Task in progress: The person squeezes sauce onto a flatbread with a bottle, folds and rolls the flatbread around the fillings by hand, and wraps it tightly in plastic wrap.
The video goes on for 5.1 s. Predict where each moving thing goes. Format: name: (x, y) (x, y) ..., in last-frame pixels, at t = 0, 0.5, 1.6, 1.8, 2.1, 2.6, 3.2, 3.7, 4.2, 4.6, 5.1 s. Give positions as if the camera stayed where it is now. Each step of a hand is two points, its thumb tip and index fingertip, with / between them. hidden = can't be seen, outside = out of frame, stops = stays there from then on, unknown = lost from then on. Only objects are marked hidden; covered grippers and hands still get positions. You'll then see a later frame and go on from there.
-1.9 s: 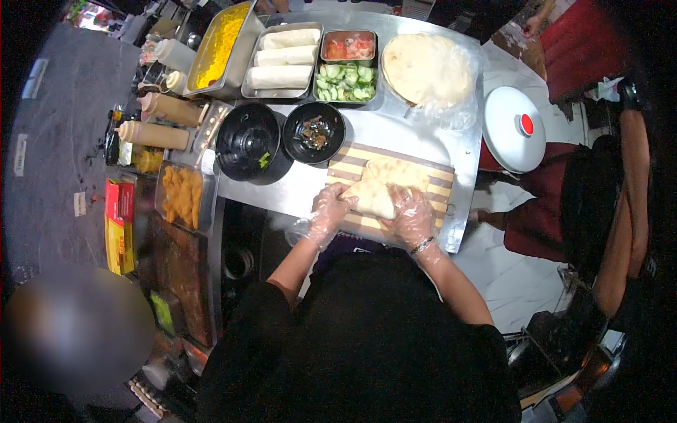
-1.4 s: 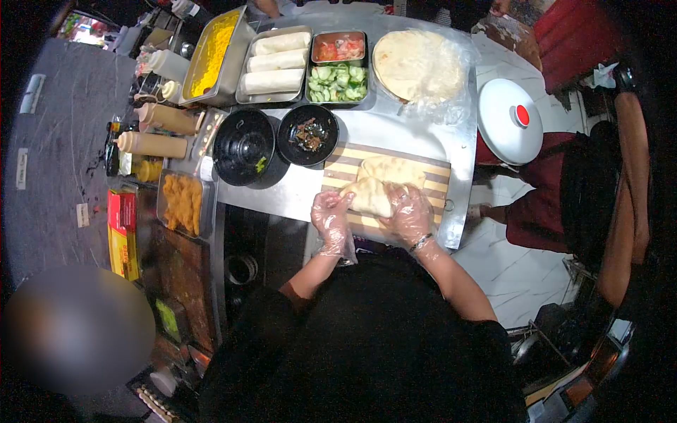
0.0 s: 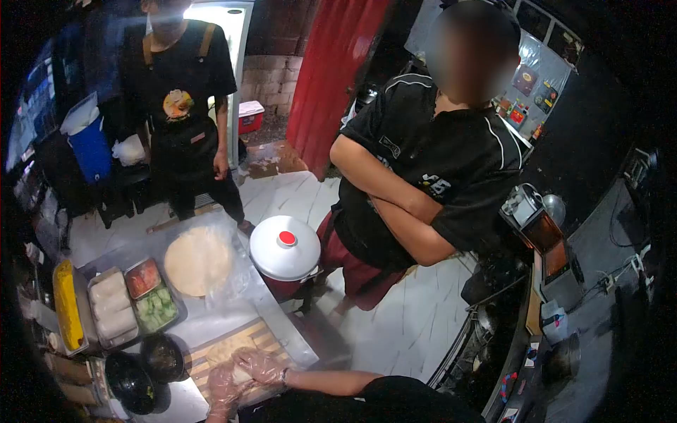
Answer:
left hand: (254, 383)/(231, 361) (245, 374)/(232, 360) (250, 377)/(235, 362) (247, 375)/(235, 360) (245, 373)/(233, 361) (246, 374)/(231, 353) (246, 374)/(232, 356) (245, 374)/(232, 358) (243, 371)/(228, 351) (235, 374)/(227, 350) (238, 380)/(229, 355)

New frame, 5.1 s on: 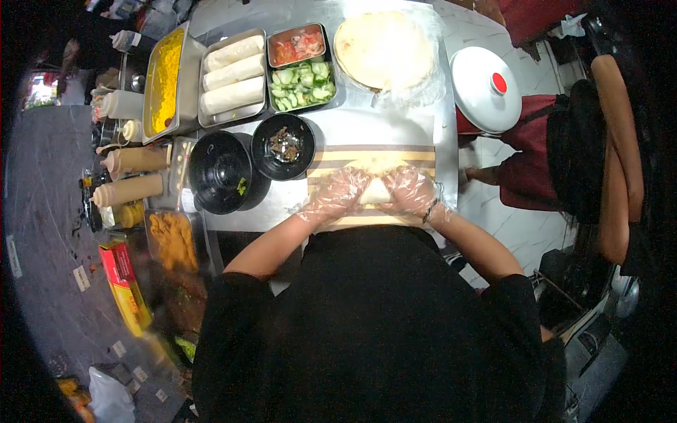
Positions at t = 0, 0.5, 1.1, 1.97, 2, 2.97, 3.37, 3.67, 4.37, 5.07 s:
clear plastic wrap sheet: (372, 216) (372, 216) (372, 216) (372, 216) (372, 216) (372, 223) (364, 186) (367, 185) (366, 178) (378, 176)
left hand: (359, 205)/(366, 173) (373, 202)/(367, 166) (373, 197)/(366, 167) (377, 199)/(375, 166) (377, 199)/(375, 167) (377, 195)/(379, 163) (351, 172)/(355, 156) (342, 214)/(332, 182) (316, 174)/(312, 170) (386, 201)/(379, 166)
right hand: (381, 201)/(386, 176) (378, 189)/(387, 173) (378, 197)/(381, 163) (381, 195)/(390, 166) (386, 194)/(396, 166) (416, 222)/(412, 214) (397, 173)/(401, 154) (380, 200)/(384, 167) (388, 198)/(408, 166) (434, 183)/(443, 171)

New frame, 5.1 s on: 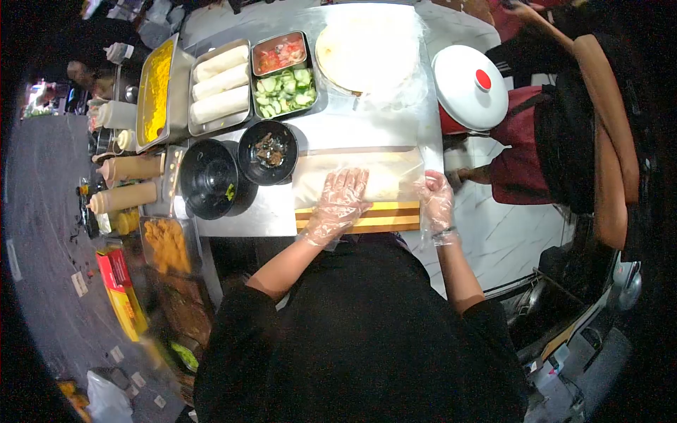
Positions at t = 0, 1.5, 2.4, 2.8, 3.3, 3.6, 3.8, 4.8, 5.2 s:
clear plastic wrap sheet: (362, 178) (356, 190) (348, 184) (357, 223) stops
left hand: (369, 203)/(362, 168) (340, 204)/(340, 180) (299, 190)/(298, 184) (306, 249)/(314, 246) (357, 209)/(354, 173) (354, 203)/(345, 172) (355, 200)/(352, 167) (344, 193)/(346, 174) (354, 196)/(350, 170)
right hand: (418, 182)/(427, 170) (366, 205)/(370, 180) (388, 179)/(397, 155) (406, 201)/(397, 180) (358, 206)/(365, 172) (356, 202)/(362, 167) (355, 196)/(362, 166) (360, 200)/(363, 169) (364, 195)/(367, 163)

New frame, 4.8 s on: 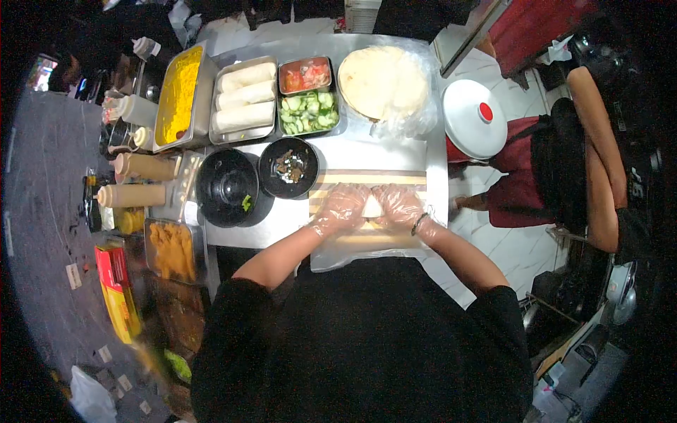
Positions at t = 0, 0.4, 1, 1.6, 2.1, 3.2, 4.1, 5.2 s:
left hand: (358, 212)/(361, 193) (367, 215)/(365, 190) (392, 217)/(394, 190) (393, 217)/(396, 188) (395, 217)/(396, 187) (377, 213)/(375, 190) (332, 215)/(330, 209) (367, 221)/(369, 189)
right hand: (372, 218)/(377, 190) (377, 214)/(381, 185) (413, 206)/(413, 200) (406, 209)/(406, 205) (399, 209)/(402, 209) (376, 211)/(393, 174) (372, 219)/(375, 191) (398, 249)/(393, 238)

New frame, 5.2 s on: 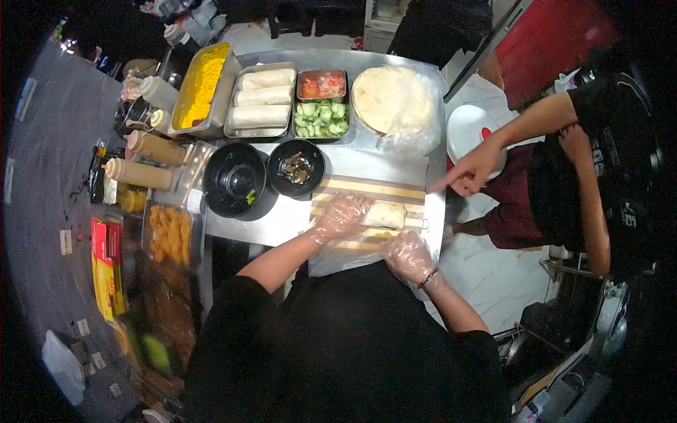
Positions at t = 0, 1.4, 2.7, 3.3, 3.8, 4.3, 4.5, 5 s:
filled flatbread wrap: (370, 215) (368, 213) (368, 212) (368, 220) (367, 224) stops
clear plastic wrap sheet: (362, 239) (365, 202) (368, 209) (368, 221) stops
left hand: (365, 227)/(370, 197) (322, 200)/(320, 204) (358, 222)/(362, 196) (352, 227)/(355, 207) (350, 234)/(352, 210) (365, 229)/(365, 215) (355, 226)/(356, 212) (352, 237)/(351, 210)
right hand: (393, 257)/(389, 246) (384, 187)/(388, 187) (372, 215)/(377, 202) (377, 228)/(383, 212) (376, 230)/(385, 214) (369, 232)/(377, 215) (369, 235)/(374, 212) (381, 238)/(382, 212)

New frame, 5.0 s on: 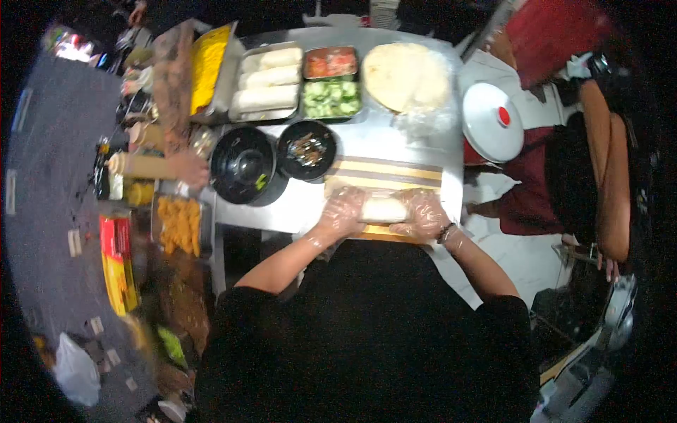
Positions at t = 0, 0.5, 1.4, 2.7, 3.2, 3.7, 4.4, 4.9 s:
clear plastic wrap sheet: (383, 206) (391, 206) (396, 193) (386, 212) (386, 215) (386, 214) (392, 213) (392, 212)
left hand: (367, 221)/(365, 192) (364, 186)/(361, 177) (386, 174)/(379, 162) (378, 229)/(382, 201) (375, 228)/(374, 199) (387, 237)/(389, 202) (403, 231)/(405, 202) (402, 231)/(407, 203)
right hand: (397, 222)/(398, 195) (431, 200)/(435, 202) (433, 180)/(431, 178) (388, 228)/(395, 201) (397, 230)/(407, 200) (407, 232)/(418, 202) (434, 224)/(432, 221) (440, 220)/(435, 220)

